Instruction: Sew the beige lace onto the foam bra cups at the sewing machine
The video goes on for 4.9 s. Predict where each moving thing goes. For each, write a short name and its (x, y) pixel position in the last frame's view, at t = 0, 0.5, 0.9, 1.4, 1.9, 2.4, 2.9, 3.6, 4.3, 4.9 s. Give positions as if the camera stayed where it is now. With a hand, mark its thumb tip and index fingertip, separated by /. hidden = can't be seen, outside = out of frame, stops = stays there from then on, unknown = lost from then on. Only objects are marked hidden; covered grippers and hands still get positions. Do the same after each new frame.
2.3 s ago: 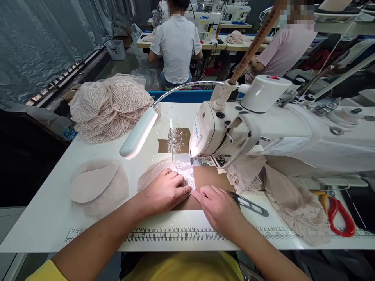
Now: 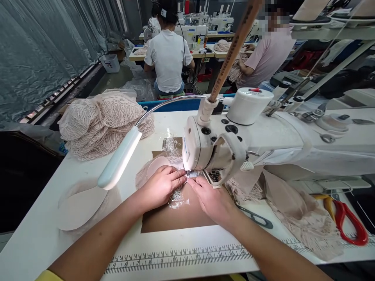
foam bra cup with beige lace: (161, 172) (160, 169) (169, 197) (167, 197) (168, 199) (168, 195) stops
left hand: (176, 185)/(188, 179) (177, 180)/(187, 173) (183, 192)/(182, 182) (165, 181)/(159, 177) (168, 185)/(169, 185) (167, 190)/(173, 185) (181, 203)/(186, 191) (159, 177)/(154, 186) (163, 189)/(155, 192) (166, 185)/(162, 179)
right hand: (202, 189)/(187, 178) (199, 186)/(188, 178) (200, 186)/(190, 178) (193, 201)/(184, 195) (185, 220)/(180, 214) (189, 215)/(182, 211) (201, 191)/(192, 188) (187, 215)/(181, 210) (187, 213)/(182, 210) (186, 217)/(182, 212)

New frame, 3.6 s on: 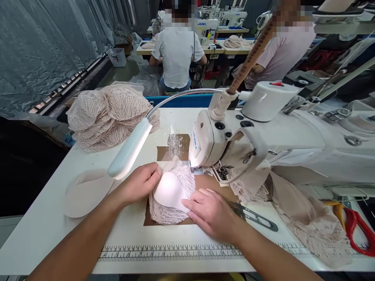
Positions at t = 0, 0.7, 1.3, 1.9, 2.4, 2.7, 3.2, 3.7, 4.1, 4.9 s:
left hand: (164, 172)/(159, 181) (167, 184)/(159, 187) (171, 181)/(168, 174) (189, 197)/(193, 189) (166, 183)/(159, 179) (162, 190)/(156, 193) (168, 193)/(166, 194) (167, 192)/(164, 194) (166, 188)/(160, 190) (186, 191)/(194, 186)
right hand: (190, 211)/(184, 206) (191, 209)/(185, 206) (190, 213)/(185, 208) (204, 189)/(192, 182) (206, 188)/(194, 181) (204, 193)/(192, 189) (203, 198)/(192, 197) (205, 194)/(193, 190) (206, 193)/(193, 189) (205, 191)/(193, 186)

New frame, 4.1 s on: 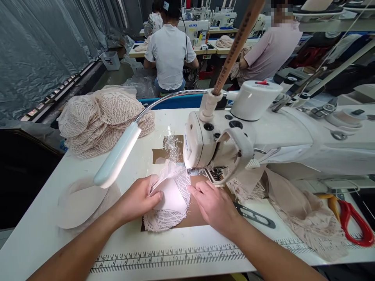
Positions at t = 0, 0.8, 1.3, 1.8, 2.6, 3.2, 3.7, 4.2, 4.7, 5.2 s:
foam bra cup with beige lace: (168, 195) (170, 193) (169, 188) (169, 181) (166, 173) stops
left hand: (162, 192)/(156, 194) (182, 193)/(190, 187) (183, 190)/(190, 181) (183, 189)/(190, 182) (182, 183)/(188, 174) (182, 192)/(189, 186) (182, 196)/(188, 188) (179, 194)/(182, 194) (180, 195)/(179, 196) (182, 199)/(184, 196)
right hand: (203, 194)/(190, 191) (202, 192)/(190, 187) (201, 188)/(188, 180) (199, 185)/(189, 179) (198, 184)/(186, 177) (200, 188)/(188, 180) (201, 187)/(190, 178) (199, 196)/(188, 194) (197, 199)/(187, 198) (198, 194)/(188, 192)

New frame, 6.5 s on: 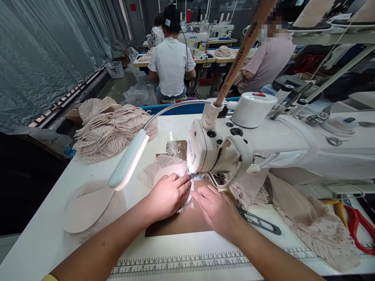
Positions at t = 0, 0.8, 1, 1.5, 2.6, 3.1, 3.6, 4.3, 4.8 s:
foam bra cup with beige lace: (168, 175) (168, 174) (168, 174) (169, 168) (153, 163) stops
foam bra cup with beige lace: (94, 210) (94, 210) (94, 210) (94, 210) (94, 210) (96, 214) (134, 259) (179, 221) (185, 217)
left hand: (188, 193)/(193, 182) (186, 195)/(191, 190) (187, 194)/(192, 189) (186, 189)/(190, 180) (174, 180)/(172, 164) (84, 204)/(76, 198) (132, 269)/(142, 230) (178, 186)/(174, 190) (185, 200)/(189, 197)
right hand: (203, 199)/(194, 198) (206, 195)/(194, 192) (205, 193)/(193, 190) (207, 192)/(193, 184) unknown

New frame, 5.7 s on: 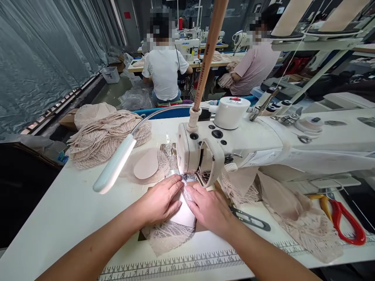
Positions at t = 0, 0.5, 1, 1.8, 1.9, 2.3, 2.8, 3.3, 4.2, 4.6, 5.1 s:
foam bra cup with beige lace: (173, 214) (172, 210) (171, 208) (168, 206) (167, 206) (166, 204) (165, 201) (166, 197) (164, 185) (164, 185) (165, 182)
left hand: (180, 202)/(187, 185) (181, 195)/(183, 190) (177, 195)/(184, 189) (181, 204)/(186, 196) (181, 204)/(186, 196) (181, 201)/(184, 192) (179, 198)/(187, 191) (181, 194)/(188, 186) (177, 191)/(185, 181) (177, 200)/(185, 192) (180, 196)/(187, 186)
right hand: (191, 198)/(186, 189) (190, 195)/(187, 186) (191, 196)/(187, 190) (196, 193)/(187, 190) (195, 194)/(187, 193) (195, 193)/(187, 191) (196, 194)/(187, 192) (197, 192)/(186, 186) (196, 190)/(186, 183) (196, 194)/(184, 186) (196, 194)/(184, 187)

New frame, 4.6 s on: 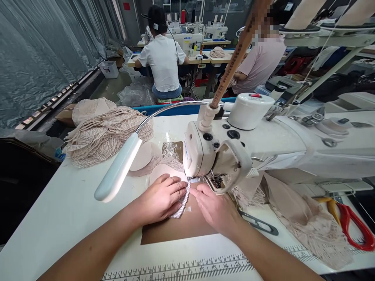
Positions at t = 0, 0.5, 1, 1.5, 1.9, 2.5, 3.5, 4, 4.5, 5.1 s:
foam bra cup with beige lace: (168, 186) (168, 183) (168, 181) (167, 180) (167, 177) (166, 173) (172, 200) (175, 200) (173, 197) (165, 179)
left hand: (182, 202)/(190, 193) (184, 198)/(191, 187) (186, 202)/(190, 187) (185, 200)/(190, 189) (185, 196)/(191, 189) (183, 189)/(191, 185) (185, 202)/(187, 192) (185, 199)/(192, 186) (184, 200)/(191, 189) (177, 188)/(187, 181)
right hand: (202, 196)/(188, 188) (201, 195)/(189, 189) (201, 207)/(189, 204) (202, 211)/(195, 212) (205, 201)/(191, 196) (204, 194)/(189, 184) (202, 195)/(192, 189) (201, 198)/(191, 192) (204, 206)/(193, 202) (200, 195)/(188, 184)

